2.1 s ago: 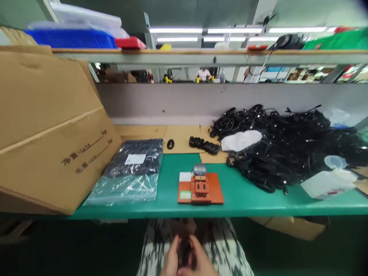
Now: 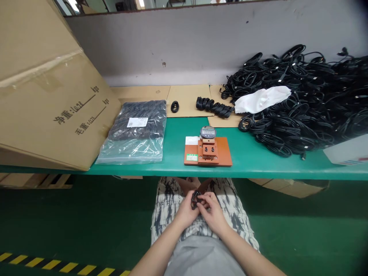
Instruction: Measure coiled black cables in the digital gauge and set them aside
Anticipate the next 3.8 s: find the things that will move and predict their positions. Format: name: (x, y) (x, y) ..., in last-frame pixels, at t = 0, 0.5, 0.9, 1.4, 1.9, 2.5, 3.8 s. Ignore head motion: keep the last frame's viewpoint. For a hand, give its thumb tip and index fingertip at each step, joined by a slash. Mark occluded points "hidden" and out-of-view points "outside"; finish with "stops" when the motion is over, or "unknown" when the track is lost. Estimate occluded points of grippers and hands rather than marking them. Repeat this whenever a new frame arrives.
small coiled black cable: (195, 199) (198, 201) (198, 205) (199, 206) (191, 199) (189, 197) (184, 197)
left hand: (199, 205)/(199, 192) (199, 208)/(202, 192) (200, 215)/(204, 195) (203, 217)/(205, 200) (197, 201)/(198, 195) (188, 189)/(194, 200) (184, 189)/(190, 191)
right hand: (200, 203)/(197, 199) (200, 206)/(199, 209) (200, 209)/(202, 213) (205, 204)/(209, 213) (214, 191)/(214, 195) (192, 200)/(190, 200) (194, 197)/(195, 200)

